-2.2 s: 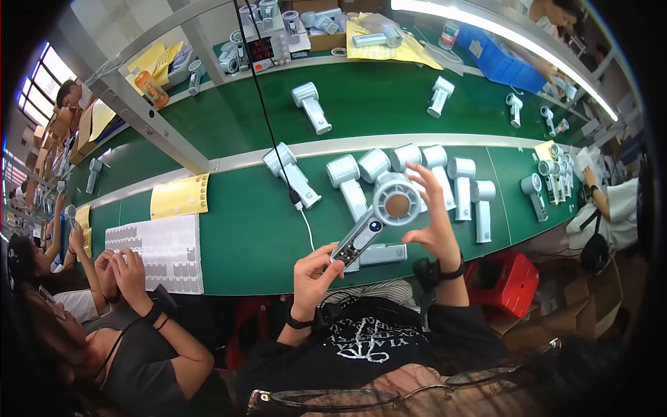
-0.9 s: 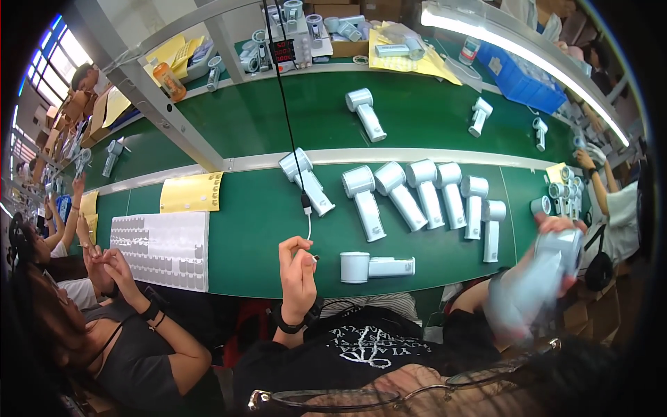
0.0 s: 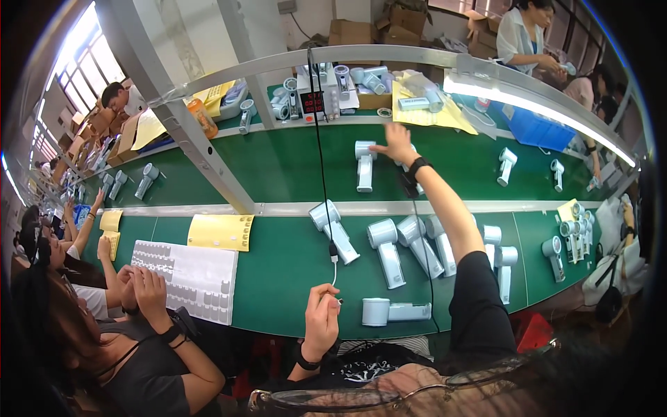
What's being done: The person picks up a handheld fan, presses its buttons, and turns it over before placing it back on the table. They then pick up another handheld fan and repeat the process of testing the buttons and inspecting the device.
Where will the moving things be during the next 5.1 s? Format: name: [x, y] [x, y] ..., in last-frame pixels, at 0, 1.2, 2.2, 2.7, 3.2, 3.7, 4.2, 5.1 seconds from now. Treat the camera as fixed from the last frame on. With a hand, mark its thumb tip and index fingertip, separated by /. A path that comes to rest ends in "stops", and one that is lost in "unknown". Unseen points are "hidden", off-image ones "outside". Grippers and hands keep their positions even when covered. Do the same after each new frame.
light blue handheld fan: [411, 167] [436, 260] [433, 271] [421, 284] [426, 300] [565, 306] [532, 309] [453, 187]
black and white charging cable: [335, 263] [342, 264] [343, 266] [340, 263] [342, 263] [340, 259] [335, 258] [277, 257]
left hand: [333, 297]/[337, 301] [402, 316]/[403, 321] [402, 316]/[400, 321] [377, 318]/[373, 324] [369, 314]/[364, 327] [308, 301]/[319, 310] [319, 296]/[328, 304] [267, 334]/[279, 330]
right hand: [372, 152]/[387, 128] [427, 274]/[418, 246] [415, 289]/[417, 255] [419, 325]/[422, 252] [419, 320]/[449, 280] [580, 299]/[571, 245] [574, 327]/[590, 252] [353, 203]/[371, 187]

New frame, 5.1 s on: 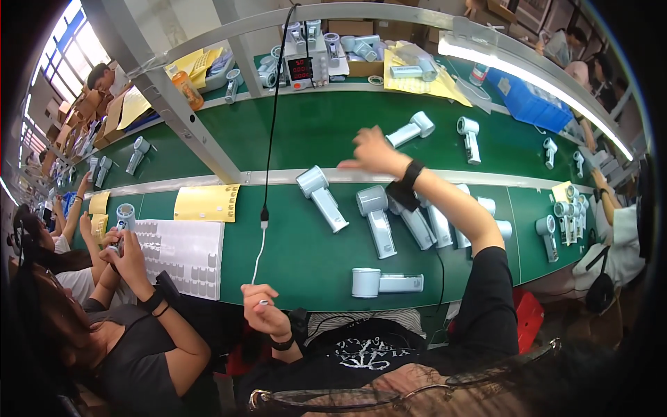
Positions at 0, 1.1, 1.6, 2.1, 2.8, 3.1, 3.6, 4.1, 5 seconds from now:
light blue handheld fan: [322, 198] [428, 218] [415, 226] [412, 230] [418, 236] [416, 242] [412, 253] [420, 266] [519, 296]
black and white charging cable: [264, 226] [322, 225] [338, 224] [337, 224] [327, 227] [329, 226] [332, 226] [347, 228] [332, 222]
left hand: [254, 308]/[267, 303] [370, 282]/[372, 284] [394, 274]/[393, 274] [385, 277]/[385, 277] [381, 277]/[378, 277] [376, 282]/[374, 280] [369, 286]/[364, 289] [366, 290]/[359, 301] [321, 268]/[328, 277]
right hand: [343, 171]/[363, 156] [424, 243]/[410, 220] [414, 242]/[399, 224] [399, 252]/[393, 235] [393, 261]/[399, 238] [384, 268]/[399, 238] [385, 286]/[398, 244] [418, 288]/[446, 221] [518, 306]/[558, 238]

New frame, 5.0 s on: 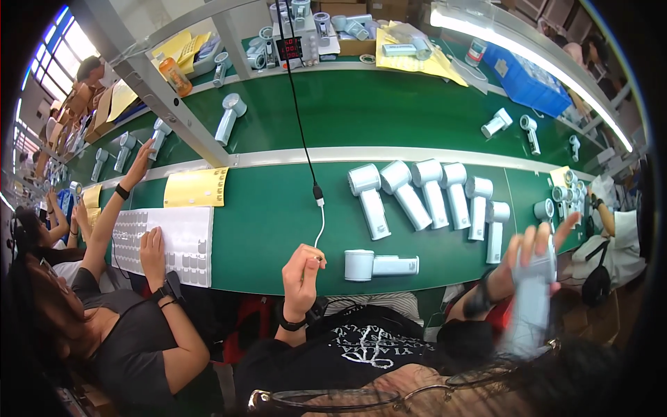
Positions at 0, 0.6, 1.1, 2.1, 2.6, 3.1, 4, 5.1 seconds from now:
light blue handheld fan: [534, 287] [453, 141] [481, 126] stops
light blue handheld fan: [369, 199] [369, 199] [369, 199] [394, 192] [398, 200] [405, 198] [395, 226] [532, 230]
left hand: [310, 254]/[318, 263] [325, 255]/[325, 263] [305, 255]/[306, 260] [328, 262]/[330, 268] [382, 256]/[381, 254] [377, 246]/[378, 246] [356, 266]/[353, 270] [297, 244]/[305, 247]
right hand: [522, 292]/[564, 220] [470, 132]/[449, 121] [410, 103]/[426, 89] [390, 227]/[390, 190] [410, 217]/[391, 189] [387, 223]/[395, 193] [405, 253]/[429, 190] [567, 288]/[579, 209]

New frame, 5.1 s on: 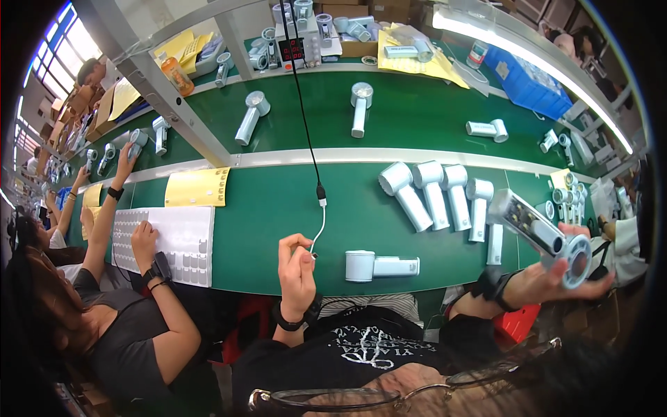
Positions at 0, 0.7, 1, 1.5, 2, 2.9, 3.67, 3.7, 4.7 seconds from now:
light blue handheld fan: [544, 238] [428, 117] [507, 125] stops
light blue handheld fan: [361, 107] [361, 107] [361, 107] [414, 110] [425, 205] [416, 219] [411, 243] [411, 243] [530, 233]
left hand: [304, 251]/[312, 255] [314, 253]/[318, 261] [315, 253]/[319, 261] [317, 259]/[321, 268] [386, 265]/[386, 271] [378, 259]/[376, 259] [353, 266]/[358, 275] [352, 264]/[358, 274] [301, 247]/[308, 251]
right hand: [579, 294]/[590, 216] [430, 106]/[448, 101] [384, 117]/[398, 113] [417, 129]/[408, 107] [424, 223]/[410, 184] [388, 239]/[401, 206] [409, 266]/[435, 212] [410, 265]/[436, 213] [568, 261]/[573, 185]

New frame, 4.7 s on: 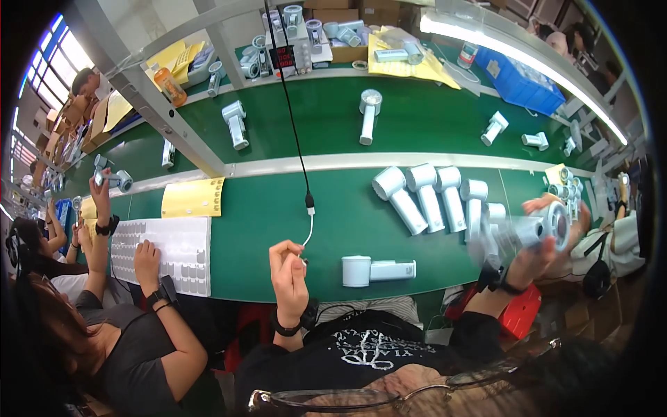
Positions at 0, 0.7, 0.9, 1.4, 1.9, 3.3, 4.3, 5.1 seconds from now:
light blue handheld fan: [526, 231] [409, 115] [510, 122] stops
light blue handheld fan: [369, 115] [369, 115] [369, 115] [395, 126] [409, 206] [403, 234] [408, 263] [540, 271]
black and white charging cable: [311, 212] [307, 214] [305, 214] [305, 217] [334, 215] [325, 215] [328, 214] [312, 214]
left hand: [294, 256]/[301, 259] [296, 258]/[304, 261] [297, 259]/[305, 264] [315, 267]/[323, 272] [391, 265]/[391, 266] [359, 269]/[360, 275] [344, 272]/[349, 285] [307, 259]/[316, 262]
right hand: [566, 257]/[568, 181] [407, 106]/[423, 90] [379, 113]/[396, 103] [405, 139]/[387, 124] [417, 221]/[396, 188] [382, 283]/[391, 218] [407, 281]/[446, 230] [559, 278]/[575, 198]

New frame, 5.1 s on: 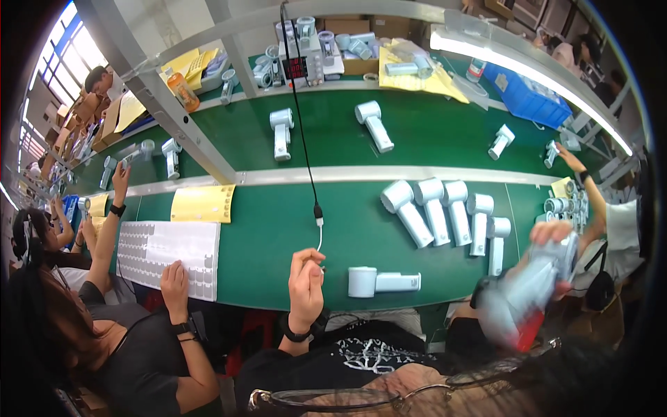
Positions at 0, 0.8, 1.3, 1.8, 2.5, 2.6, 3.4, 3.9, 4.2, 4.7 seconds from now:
light blue handheld fan: [529, 284] [487, 158] stops
light blue handheld fan: [373, 125] [393, 128] [316, 122] [335, 184] [428, 233] [429, 239] [422, 240] [430, 251] [426, 254] [416, 259]
light blue handheld fan: [281, 132] [281, 132] [281, 132] [336, 182] [347, 198] stops
black and white charging cable: [320, 223] [320, 224] [316, 224] [283, 224] [314, 229] [326, 230] [341, 231] [338, 233] [334, 228] [334, 224]
left hand: [313, 265]/[321, 268] [310, 263]/[318, 267] [283, 273]/[295, 278] [262, 283]/[281, 281] [346, 285]/[352, 292] [368, 290]/[373, 297] [398, 288]/[398, 294] [396, 299]/[394, 303] [393, 290]/[386, 287] [375, 296]/[371, 302]
right hand: [554, 292]/[572, 214] [389, 136]/[403, 127] [308, 141]/[333, 122] [345, 201]/[356, 176] [442, 237]/[416, 218] [435, 244]/[414, 221] [431, 241]/[409, 228] [425, 263]/[418, 243] [415, 268]/[413, 241] [420, 287]/[425, 215]

